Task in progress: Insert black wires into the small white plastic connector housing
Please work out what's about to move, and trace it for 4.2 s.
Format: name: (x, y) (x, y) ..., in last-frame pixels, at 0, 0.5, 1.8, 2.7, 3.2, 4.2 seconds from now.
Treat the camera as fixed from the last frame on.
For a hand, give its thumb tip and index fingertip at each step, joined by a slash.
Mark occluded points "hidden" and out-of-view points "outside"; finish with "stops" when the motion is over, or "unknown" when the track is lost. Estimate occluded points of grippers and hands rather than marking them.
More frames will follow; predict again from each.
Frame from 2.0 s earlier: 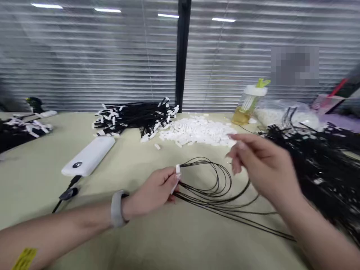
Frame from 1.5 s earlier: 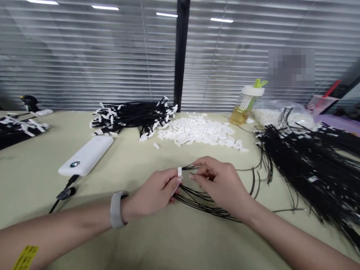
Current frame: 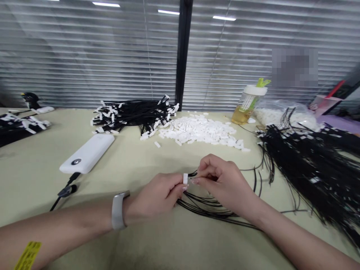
small white connector housing: (186, 178) (186, 180) (180, 172) (171, 164) (171, 160) (178, 166)
looped bundle of black wires: (206, 202) (206, 203) (201, 196) (200, 164) (203, 174) (196, 191)
left hand: (185, 184)/(182, 197) (185, 185)/(183, 197) (182, 177)/(180, 190) (174, 164)/(173, 177) (173, 161)/(172, 174) (180, 169)/(176, 185)
right hand: (197, 179)/(201, 175) (196, 180)/(201, 177) (200, 174)/(199, 173) (201, 180)/(198, 184) (279, 129)/(266, 122) (194, 178)/(188, 180)

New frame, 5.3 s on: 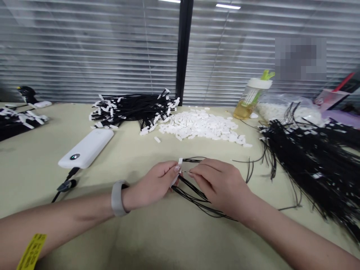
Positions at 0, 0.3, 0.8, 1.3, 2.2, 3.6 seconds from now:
small white connector housing: (180, 163) (180, 163) (180, 163) (180, 163) (166, 152) (178, 160)
looped bundle of black wires: (198, 191) (198, 190) (198, 191) (198, 191) (193, 161) (201, 161)
left hand: (182, 165)/(177, 182) (182, 165)/(177, 182) (183, 167)/(177, 182) (183, 167)/(177, 183) (171, 153)/(170, 164) (183, 164)/(177, 176)
right hand: (196, 174)/(190, 176) (197, 174)/(193, 178) (197, 173)/(192, 177) (196, 175)/(192, 179) (217, 177)/(237, 190) (188, 185)/(186, 192)

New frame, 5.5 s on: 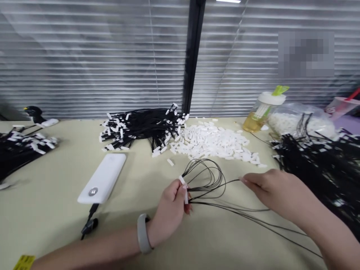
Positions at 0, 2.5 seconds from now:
small white connector housing: (183, 182) (192, 191)
looped bundle of black wires: (208, 186) (220, 212)
left hand: (187, 183)/(188, 194) (196, 195)/(196, 207)

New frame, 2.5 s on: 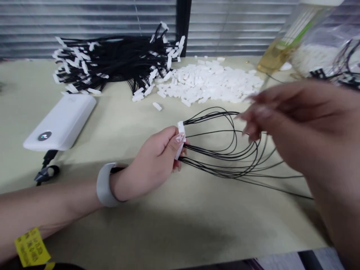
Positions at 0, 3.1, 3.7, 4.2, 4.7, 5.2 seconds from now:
small white connector housing: (181, 129) (180, 127) (181, 127) (182, 128) (190, 136) (181, 127)
looped bundle of black wires: (220, 150) (217, 148) (211, 149) (211, 151) (208, 162) (203, 140)
left hand: (187, 132)/(187, 149) (186, 132)/(187, 147) (186, 132)/(187, 148) (187, 133)/(189, 148) (192, 143)/(189, 159) (187, 129)/(181, 150)

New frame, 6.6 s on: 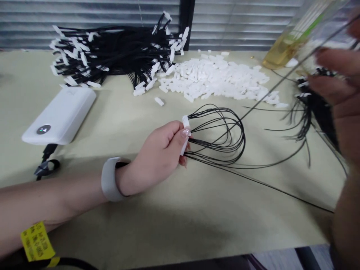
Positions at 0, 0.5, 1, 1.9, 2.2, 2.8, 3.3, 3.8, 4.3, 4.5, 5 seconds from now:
looped bundle of black wires: (219, 140) (220, 141) (217, 141) (219, 140) (219, 141) (221, 143) (221, 144) (220, 143) (222, 143) (218, 145) (218, 151)

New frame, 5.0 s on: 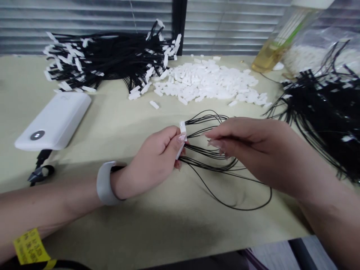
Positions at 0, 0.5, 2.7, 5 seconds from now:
small white connector housing: (183, 128) (186, 131) (189, 133) (168, 118)
looped bundle of black wires: (210, 151) (207, 154) (205, 167) (199, 125)
left hand: (187, 135)/(186, 149) (190, 137)/(183, 154) (193, 138)/(186, 158) (176, 122)/(175, 137)
right hand: (217, 143)/(204, 142) (213, 143)/(200, 138) (208, 156)/(198, 149) (206, 150)/(214, 162)

